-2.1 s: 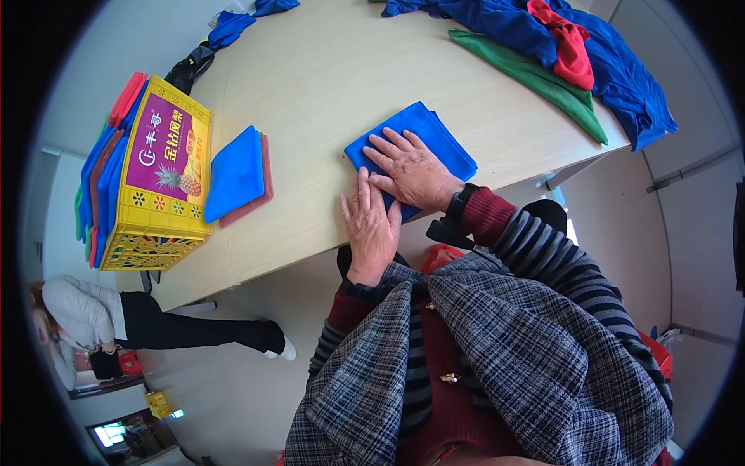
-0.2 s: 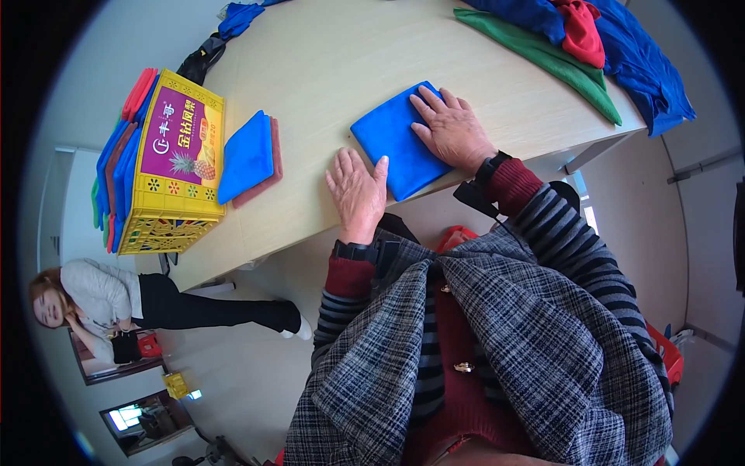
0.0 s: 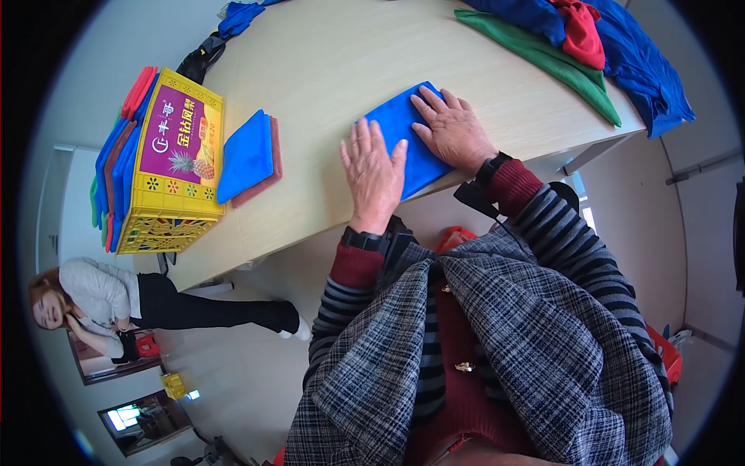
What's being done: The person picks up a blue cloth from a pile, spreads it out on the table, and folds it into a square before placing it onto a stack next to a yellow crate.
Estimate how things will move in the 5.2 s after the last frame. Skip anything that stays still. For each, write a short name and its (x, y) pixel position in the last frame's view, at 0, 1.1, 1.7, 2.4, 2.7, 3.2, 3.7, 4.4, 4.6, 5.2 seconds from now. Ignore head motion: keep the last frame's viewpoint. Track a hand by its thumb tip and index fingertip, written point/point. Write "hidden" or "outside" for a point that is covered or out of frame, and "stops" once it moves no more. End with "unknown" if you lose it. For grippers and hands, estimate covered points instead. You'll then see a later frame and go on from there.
left hand: (404, 144)/(368, 124) (423, 169)/(392, 135) (417, 160)/(392, 130) (392, 148)/(371, 132) (533, 394)/(548, 366) (567, 440)/(571, 416) (574, 413)/(577, 394) (586, 399)/(591, 385) (585, 396)/(591, 384) (560, 378)/(566, 367)
right hand: (415, 124)/(418, 96) (399, 136)/(395, 105) (400, 130)/(402, 101) stops

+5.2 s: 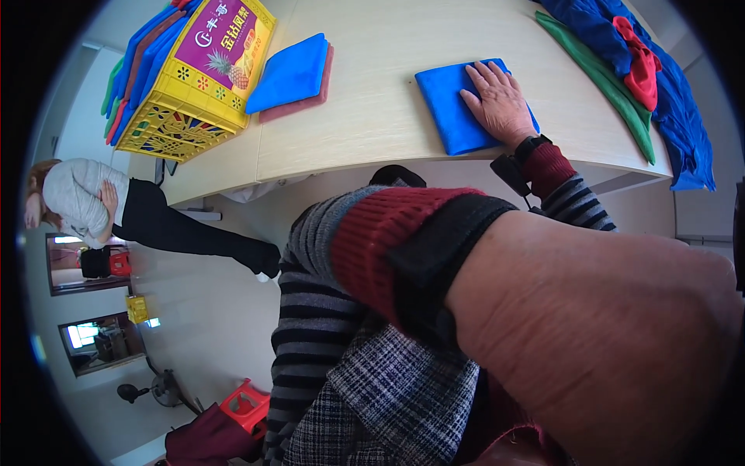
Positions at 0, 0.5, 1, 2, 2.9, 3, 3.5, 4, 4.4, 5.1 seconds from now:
left hand: (628, 331)/(634, 321) (492, 120)/(485, 108) (476, 143)/(461, 101) (453, 161)/(461, 133) (466, 92)/(461, 73) (468, 90)/(462, 68) (470, 90)/(456, 65) (463, 111)/(440, 84) (472, 101)/(454, 72) (453, 114)/(432, 85)
right hand: (465, 90)/(473, 64) (465, 92)/(472, 66) (469, 92)/(475, 68) (496, 112)/(500, 88) (456, 100)/(470, 73) (457, 100)/(474, 72) (469, 97)/(490, 71) (470, 107)/(480, 76) (459, 105)/(465, 76) (470, 100)/(485, 73)

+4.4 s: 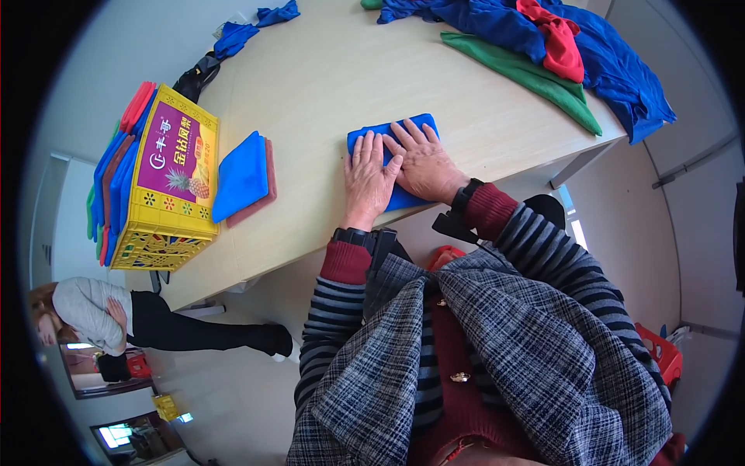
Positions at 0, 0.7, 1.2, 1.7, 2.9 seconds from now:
folded blue cloth: (393, 163) (393, 163) (373, 210) (252, 206) (233, 178)
left hand: (398, 157)/(376, 133) (385, 177)/(359, 155) (368, 239)/(373, 225) (226, 218)/(227, 200) (313, 205)/(314, 208)
right hand: (388, 164)/(387, 133) (397, 156)/(404, 123) (380, 203)/(383, 164) (434, 162)/(434, 137) (504, 90)/(504, 93)

